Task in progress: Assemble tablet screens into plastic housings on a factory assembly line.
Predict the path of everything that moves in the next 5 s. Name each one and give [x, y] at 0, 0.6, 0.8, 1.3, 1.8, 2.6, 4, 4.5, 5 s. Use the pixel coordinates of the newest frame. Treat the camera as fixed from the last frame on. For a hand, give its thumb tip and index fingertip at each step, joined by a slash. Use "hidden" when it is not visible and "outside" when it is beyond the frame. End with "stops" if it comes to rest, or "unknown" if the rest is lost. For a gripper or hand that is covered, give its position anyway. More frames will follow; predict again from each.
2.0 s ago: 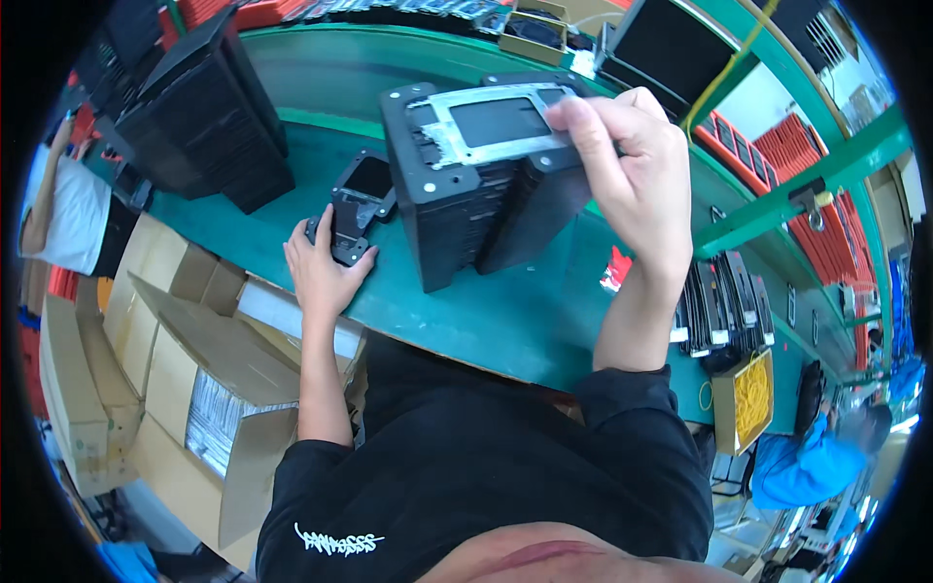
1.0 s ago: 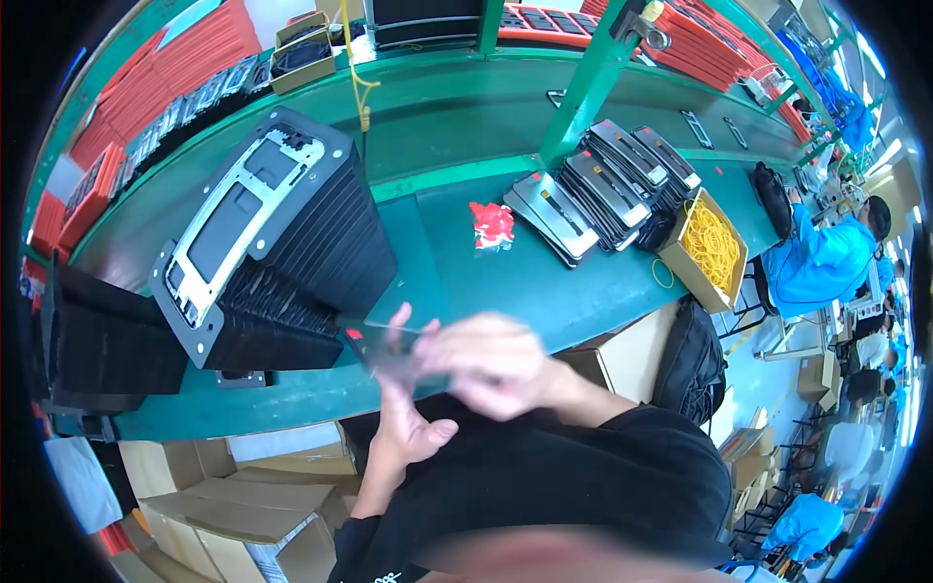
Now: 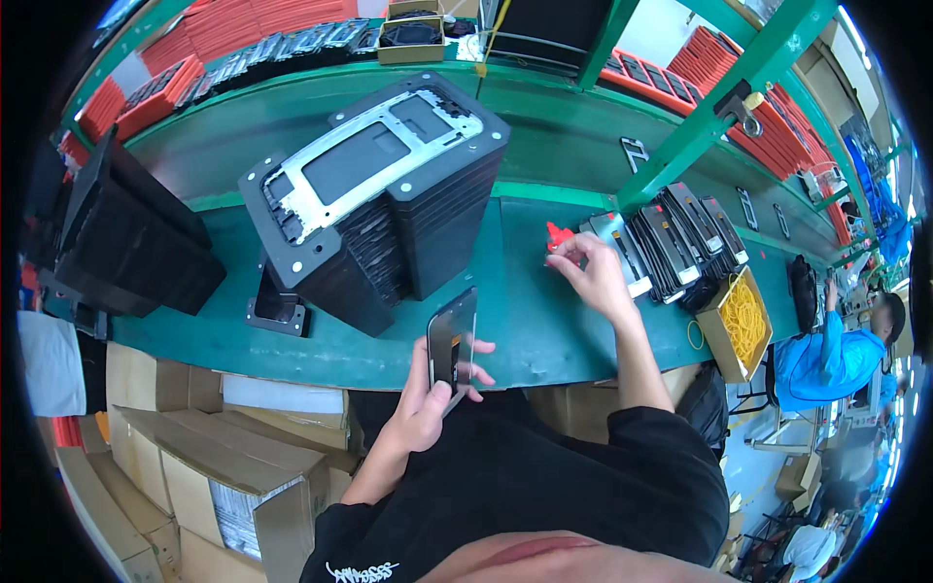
black glass screen panel: [452, 344] [404, 336] [236, 320] [339, 135] [400, 117] [382, 135] [366, 156] [351, 168] [353, 153]
thin pry tool on yellow cord: [478, 87] [478, 87] [478, 87] hidden hidden hidden [558, 123] [397, 238] [390, 197]
left hand: [448, 378]/[462, 327] [323, 417]/[411, 305] [207, 468]/[323, 252] [316, 187]/[272, 88] [386, 156]/[362, 61] [366, 190]/[336, 83] [265, 228]/[273, 177] [293, 247]/[295, 181] [329, 248]/[292, 169]
right hand: [553, 264]/[558, 261] [471, 400]/[397, 374] [471, 384]/[394, 369] [521, 77]/[502, 62] [475, 73]/[442, 56] [441, 107]/[417, 64] [616, 90]/[579, 78] [447, 290]/[433, 300] [423, 210]/[405, 219]

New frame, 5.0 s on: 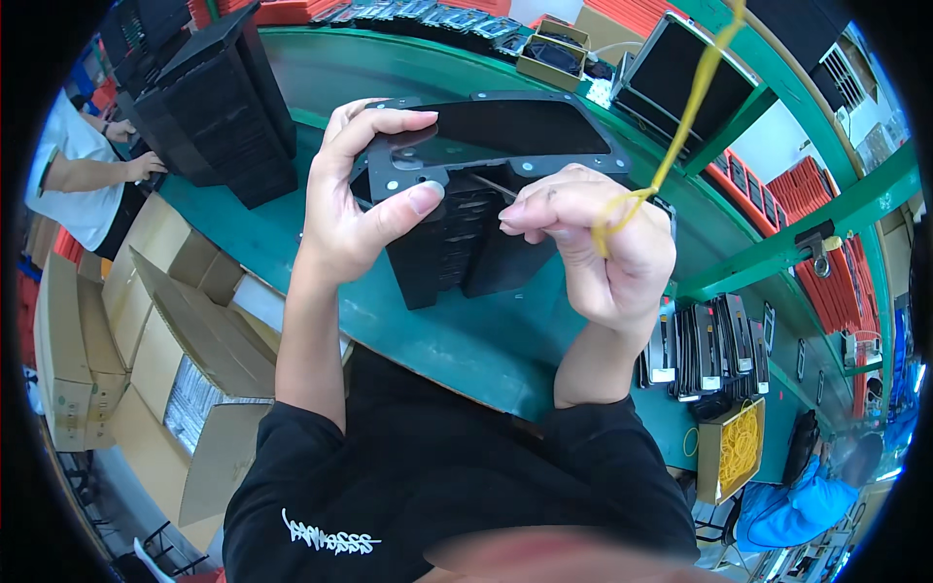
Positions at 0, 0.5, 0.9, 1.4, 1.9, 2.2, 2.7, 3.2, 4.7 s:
silver metal phone frame: [668, 216] [668, 216] [668, 216] [668, 216] [668, 216] [668, 216] [668, 216] [629, 205] [745, 154]
black glass screen panel: [496, 131] [488, 105] [344, 184] [343, 209] [344, 214] [345, 214] hidden hidden [339, 230]
black plastic jig tray: [493, 143] [487, 111] [342, 188] [339, 217] [339, 223] [341, 223] [334, 234] stops
thin pry tool on yellow cord: [499, 188] [477, 204] [494, 150] [503, 154] [515, 150] [677, 124] [639, 159] stops
left hand: [434, 201]/[424, 119] [364, 104]/[398, 93] [319, 164]/[326, 161] [352, 245]/[326, 206] [353, 259]/[317, 209] [356, 257]/[314, 207] [361, 193]/[373, 177] [361, 195]/[388, 185] [385, 181]/[411, 186]
right hand: [539, 208]/[519, 209] [522, 203]/[500, 202] [524, 197]/[503, 197] [525, 209]/[517, 204] [567, 165]/[544, 154] [690, 137]/[692, 117] [679, 135]/[681, 110] [624, 182]/[636, 186] [742, 175]/[733, 182]

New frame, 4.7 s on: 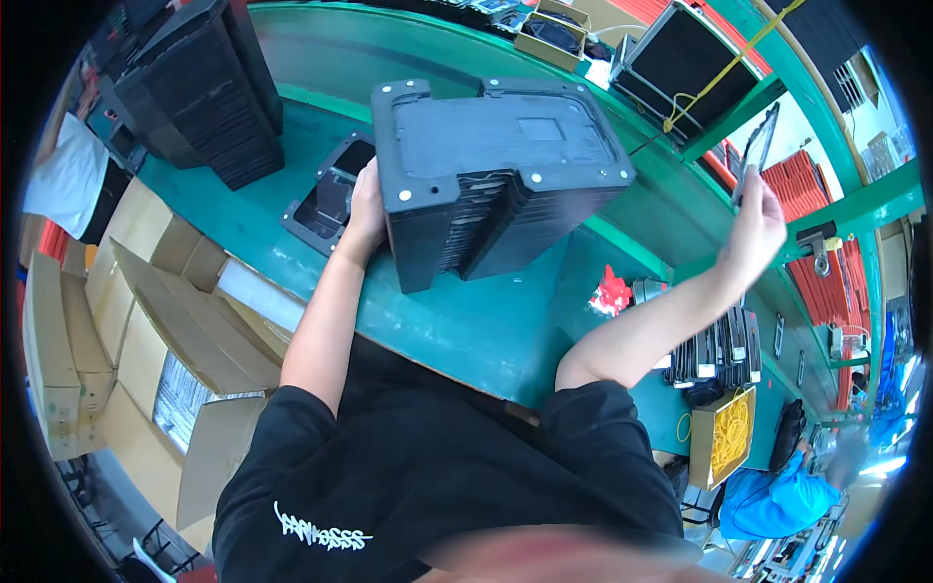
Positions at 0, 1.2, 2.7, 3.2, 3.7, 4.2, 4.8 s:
silver metal phone frame: [757, 150] [481, 134] [515, 131] stops
black glass screen panel: hidden hidden [648, 305] [505, 331] [513, 362] [500, 332] [362, 244]
left hand: [380, 159]/[407, 164] [399, 149]/[429, 160] [323, 241]/[348, 231] [518, 387]/[529, 326] [507, 402]/[528, 340] [500, 380]/[514, 332] [279, 380]/[427, 227]
right hand: [748, 169]/[738, 174] [573, 125]/[570, 102] [638, 343]/[654, 328] [543, 390]/[539, 375] [557, 359]/[549, 346] [620, 293]/[630, 297] [495, 442]/[425, 400]

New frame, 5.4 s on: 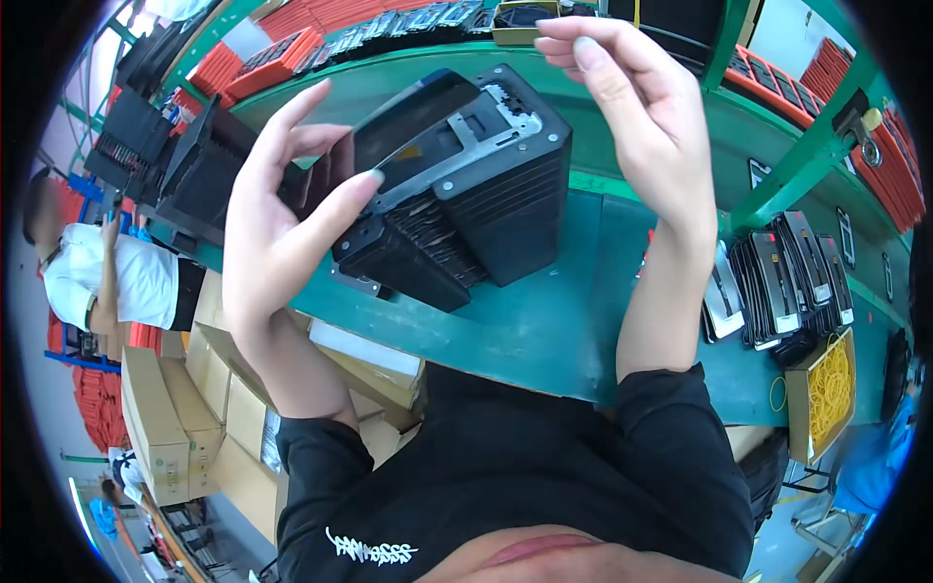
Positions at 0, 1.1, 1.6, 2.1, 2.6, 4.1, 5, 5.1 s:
silver metal phone frame: [758, 175] [758, 175] [758, 175] [758, 175] [758, 175] [758, 175] [758, 175] [719, 168]
black glass screen panel: [382, 143] [438, 135] [433, 140] [429, 152] [438, 156] [403, 122] [361, 256] [359, 264]
black plastic jig tray: [459, 157] [459, 157] [459, 157] [459, 157] [459, 157] [418, 131] [350, 293] [350, 296]
thin pry tool on yellow cord: [637, 105] [637, 105] [637, 105] [637, 105] [637, 105] [444, 155] [575, 112] [584, 110]
left hand: [358, 173]/[330, 88] [433, 174]/[384, 69] [425, 181]/[376, 72] [346, 204]/[333, 160] [336, 202]/[342, 167] [359, 192]/[350, 131] [370, 282]/[334, 258] [367, 282]/[330, 258]
right hand: [581, 47]/[543, 25] [515, 104]/[509, 50] [516, 109]/[502, 54] [532, 111]/[493, 82] [608, 63]/[584, 40] [503, 172]/[497, 192] [601, 29]/[599, 51] [606, 41]/[608, 56]

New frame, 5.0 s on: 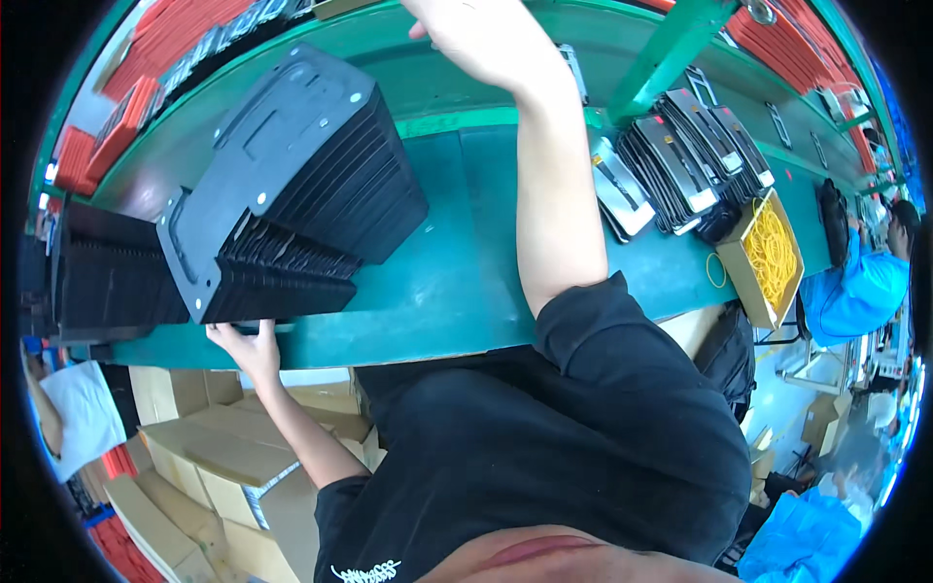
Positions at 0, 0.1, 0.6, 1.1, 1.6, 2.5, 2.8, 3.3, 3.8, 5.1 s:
silver metal phone frame: [573, 73] [550, 75] [505, 81] [457, 79] [464, 25] [271, 146] [282, 142] [278, 141] [263, 158] [263, 158]
black glass screen panel: [220, 306] [226, 310] [247, 327] [241, 324] [229, 302] [209, 296] [208, 301] [208, 304] [208, 306] [220, 316]
black glass screen panel: [621, 191] [621, 191] [621, 191] [621, 191] [621, 191] hidden hidden hidden hidden [395, 335]
black plastic jig tray: [251, 326] [252, 330] [253, 327] [250, 324] [244, 301] [227, 283] [225, 288] [223, 293] [220, 298] [223, 319]
left hand: [265, 307]/[224, 299] [263, 308]/[220, 300] [268, 308]/[223, 299] [270, 304]/[223, 296] [278, 297]/[223, 286] stops
right hand: outside outside [468, 57]/[486, 65] [472, 73]/[484, 71] [488, 33]/[503, 47] [268, 112]/[302, 77] [278, 111]/[284, 75] [259, 118]/[276, 95] [177, 162]/[176, 143] [430, 352]/[405, 320]

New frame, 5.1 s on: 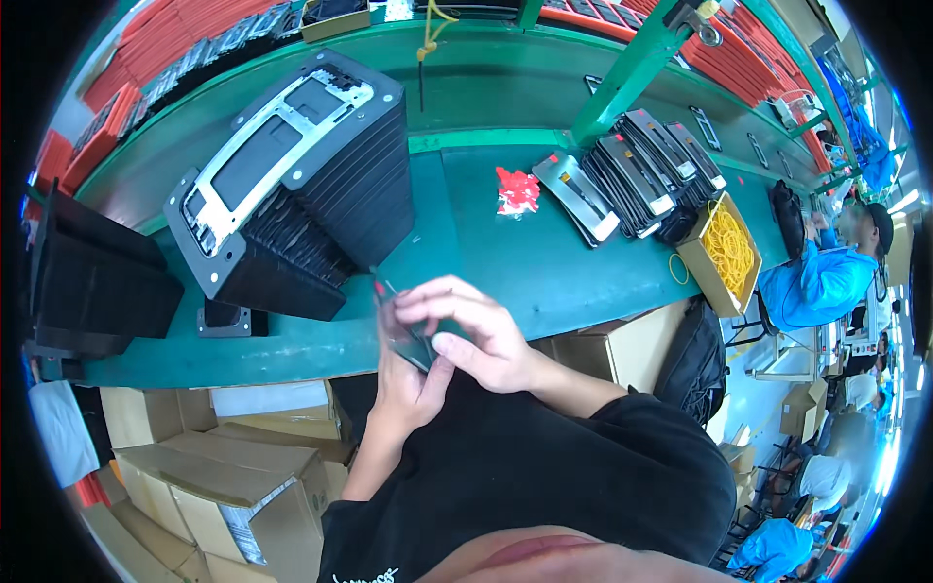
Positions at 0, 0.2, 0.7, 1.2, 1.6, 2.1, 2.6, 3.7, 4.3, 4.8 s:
black glass screen panel: [401, 324] [417, 328] [421, 323] [343, 305] [116, 351] [254, 121] [283, 130] [277, 151] stops
thin pry tool on yellow cord: [421, 85] [421, 85] [421, 85] [421, 85] [421, 85] [421, 85] [421, 85] [421, 85] [435, 74] [444, 68]
left hand: [451, 351]/[417, 295] [445, 351]/[408, 297] [447, 365]/[427, 311] [286, 379]/[362, 300] [147, 483]/[162, 298] [248, 152]/[215, 90] [279, 162]/[229, 70] [215, 211]/[172, 141] [203, 237]/[192, 182] [205, 235]/[183, 194]
right hand: [432, 343]/[407, 313] [427, 318]/[413, 301] [502, 202]/[511, 208] [442, 355]/[348, 294] [368, 327]/[298, 320] [398, 15]/[382, 9] [350, 71]/[333, 42] [346, 87]/[313, 54] [359, 84]/[325, 71] [433, 36]/[425, 34]

